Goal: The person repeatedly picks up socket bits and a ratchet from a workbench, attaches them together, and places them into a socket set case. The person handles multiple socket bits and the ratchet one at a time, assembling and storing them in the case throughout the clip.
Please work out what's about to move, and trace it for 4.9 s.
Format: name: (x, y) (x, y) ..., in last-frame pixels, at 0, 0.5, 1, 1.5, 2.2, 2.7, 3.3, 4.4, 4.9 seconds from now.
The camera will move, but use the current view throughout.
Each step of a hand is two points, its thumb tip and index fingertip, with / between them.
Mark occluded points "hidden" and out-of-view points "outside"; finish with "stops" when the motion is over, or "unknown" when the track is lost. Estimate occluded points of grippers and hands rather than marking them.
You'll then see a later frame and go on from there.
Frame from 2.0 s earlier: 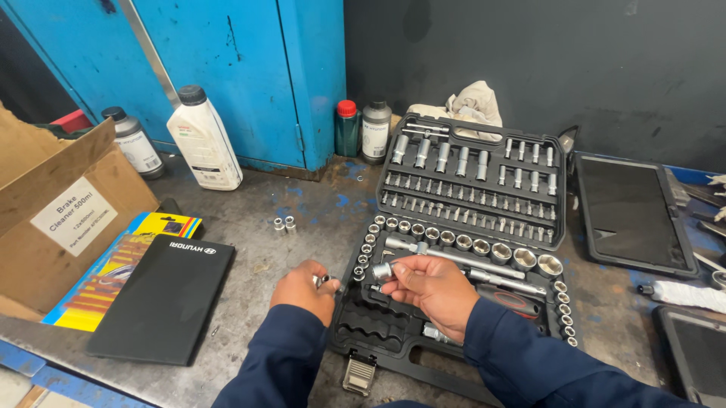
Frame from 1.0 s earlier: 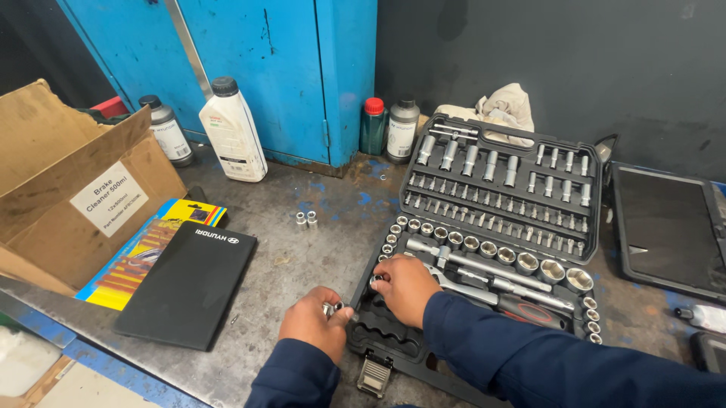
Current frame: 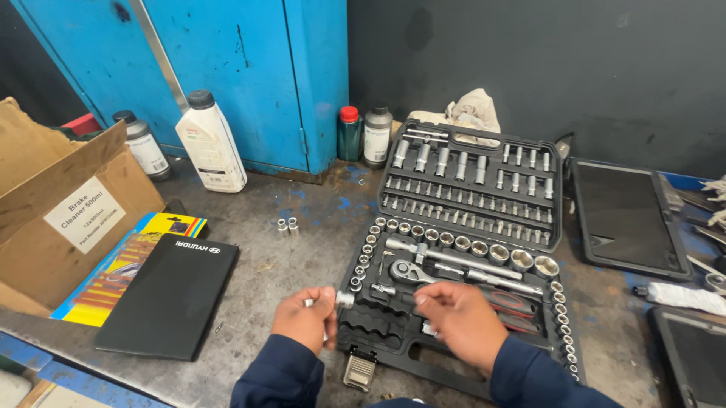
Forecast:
chrome star socket: (345, 299) (384, 309) (396, 296) (410, 288) (413, 296) (426, 282) (385, 303) hidden (381, 308)
chrome star socket: hidden (365, 303) (377, 293) (384, 281) (304, 267) (295, 333) (308, 319) (366, 288) (413, 280)
chrome star socket: hidden (363, 277) (384, 257) (387, 243) (304, 233) (295, 306) (312, 294) (367, 259) (363, 249)
left hand: (331, 288)/(336, 297) (342, 271)/(367, 274) (353, 254)/(383, 263) (356, 243)/(386, 253) (279, 241)/(307, 244) (272, 305)/(299, 310) (290, 290)/(312, 298) (340, 259)/(362, 263) (336, 253)/(363, 259)
right hand: (421, 302)/(415, 303) (388, 337)/(397, 308) (394, 319)/(398, 297) (407, 310)/(424, 290) (425, 307)/(426, 306) (426, 288)/(416, 271) (381, 313)/(382, 297) (358, 303)/(360, 305) (430, 277)/(412, 307)

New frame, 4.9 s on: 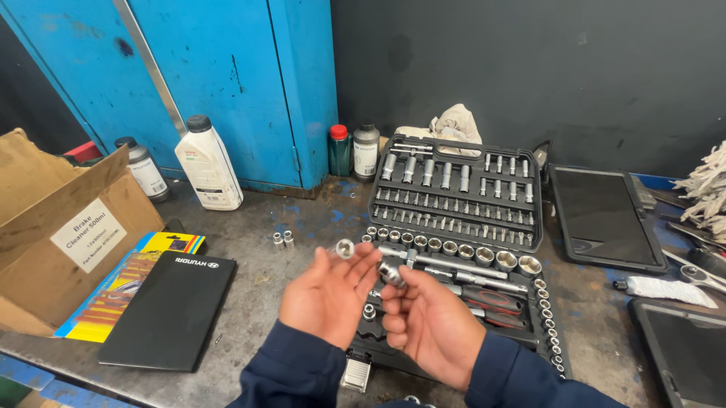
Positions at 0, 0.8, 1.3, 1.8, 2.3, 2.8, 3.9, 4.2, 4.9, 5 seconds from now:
chrome star socket: (390, 274) (398, 285) (397, 281) (377, 351) (342, 299) hidden (349, 302) hidden hidden hidden
chrome star socket: (345, 248) hidden hidden (362, 378) hidden hidden hidden (349, 311) (388, 285) (389, 285)
left hand: (319, 253)/(345, 258) (383, 263)/(383, 286) (378, 267)/(388, 279) (361, 349)/(367, 350) (332, 299)/(330, 297) (347, 299)/(344, 293) (344, 319)/(344, 294) (341, 290)/(360, 283) (375, 262)/(387, 262) (375, 261)/(389, 261)
right hand: (406, 271)/(391, 299) (419, 278)/(397, 305) (400, 302)/(400, 294) (387, 367)/(386, 348) (392, 348)/(392, 343) (408, 339)/(407, 335) (404, 346)/(403, 342) (404, 338)/(401, 327) (389, 305)/(383, 298) (390, 304)/(384, 298)

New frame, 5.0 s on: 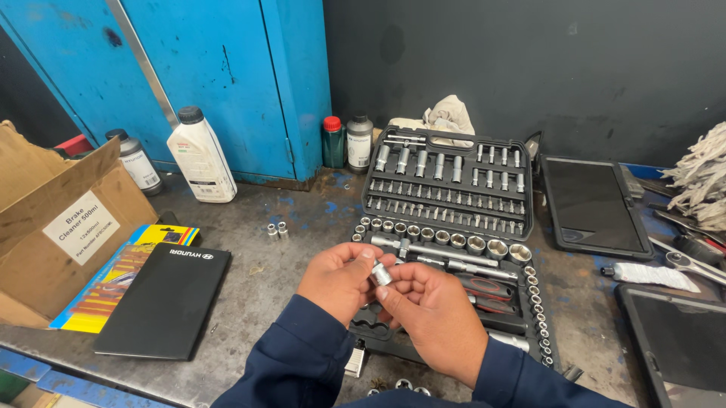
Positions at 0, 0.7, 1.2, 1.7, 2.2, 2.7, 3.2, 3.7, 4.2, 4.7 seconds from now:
chrome star socket: (380, 274) (348, 286) (350, 292) (351, 298) stops
large chrome star socket: hidden hidden hidden hidden (372, 393) (360, 360) (373, 333) (373, 331) (370, 316) (369, 286)
large chrome star socket: hidden hidden hidden hidden hidden (391, 370) (411, 319) (416, 311) (418, 307) (418, 287)
left hand: (367, 251)/(382, 252) (344, 278)/(343, 273) (351, 292)/(356, 278) (384, 394)/(379, 373) (373, 395)/(377, 386) (364, 367)/(357, 351) (376, 342)/(368, 328) (375, 339)/(370, 324) (378, 324)/(369, 307) (344, 266)/(370, 283)
right hand: (382, 293)/(376, 288) (418, 290)/(417, 288) (418, 307)/(415, 305) (405, 391)/(389, 382) (402, 396)/(394, 392) (402, 381)/(395, 364) (426, 316)/(412, 310) (432, 306)/(417, 301) (434, 301)/(416, 295) (436, 282)/(410, 275)

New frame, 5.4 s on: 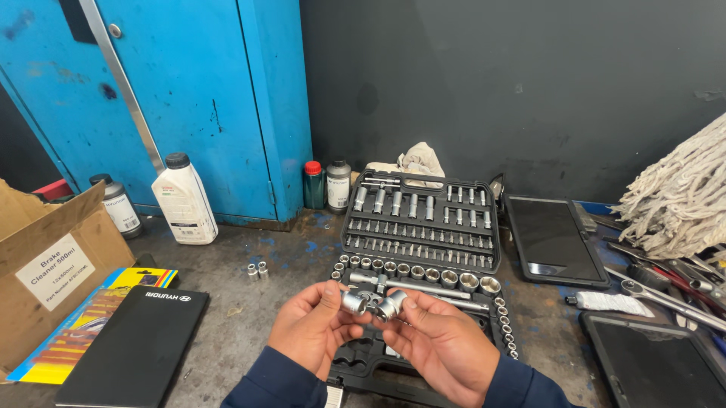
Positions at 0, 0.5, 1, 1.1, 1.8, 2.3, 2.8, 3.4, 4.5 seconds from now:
large chrome star socket: (353, 301) (350, 302) (308, 310) (311, 314) (309, 312) (307, 327) (310, 336) hidden hidden
large chrome star socket: (391, 305) (394, 307) (409, 310) (407, 313) (397, 314) (390, 319) (391, 321) (391, 323) (371, 311)
left hand: (331, 283)/(349, 293) (331, 282)/(353, 284) (292, 291)/(311, 290) (294, 295)/(310, 295) (293, 294)/(308, 294) (296, 314)/(305, 309) (315, 344)/(313, 331) (312, 356)/(317, 342) (371, 327)/(367, 310)
right hand: (409, 300)/(386, 297) (412, 300)/(390, 298) (421, 304)/(408, 306) (419, 305)/(404, 305) (407, 306)/(398, 302) (401, 311)/(390, 306) (400, 312)/(388, 307) (399, 313)/(388, 308) (382, 301)/(373, 302)

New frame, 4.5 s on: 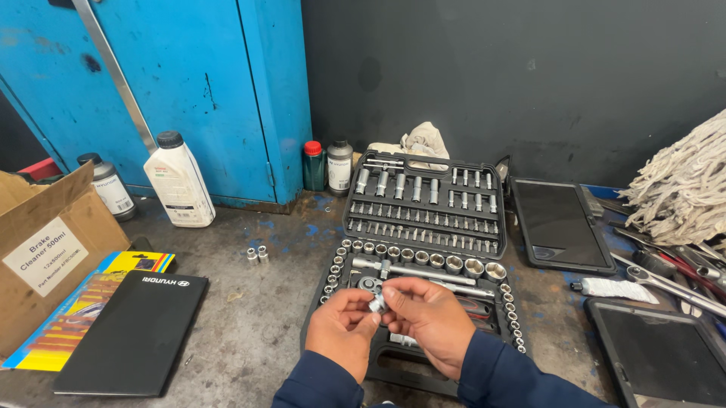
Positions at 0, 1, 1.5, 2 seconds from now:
large chrome star socket: (379, 301) (367, 287) (348, 317) (334, 331)
left hand: (379, 317)/(374, 299) (312, 285)/(305, 273) (288, 342)/(286, 338) (305, 338)/(303, 334)
right hand: (391, 291)/(380, 291) (380, 291)/(370, 279) (359, 319)/(353, 306) (342, 333)/(335, 319)

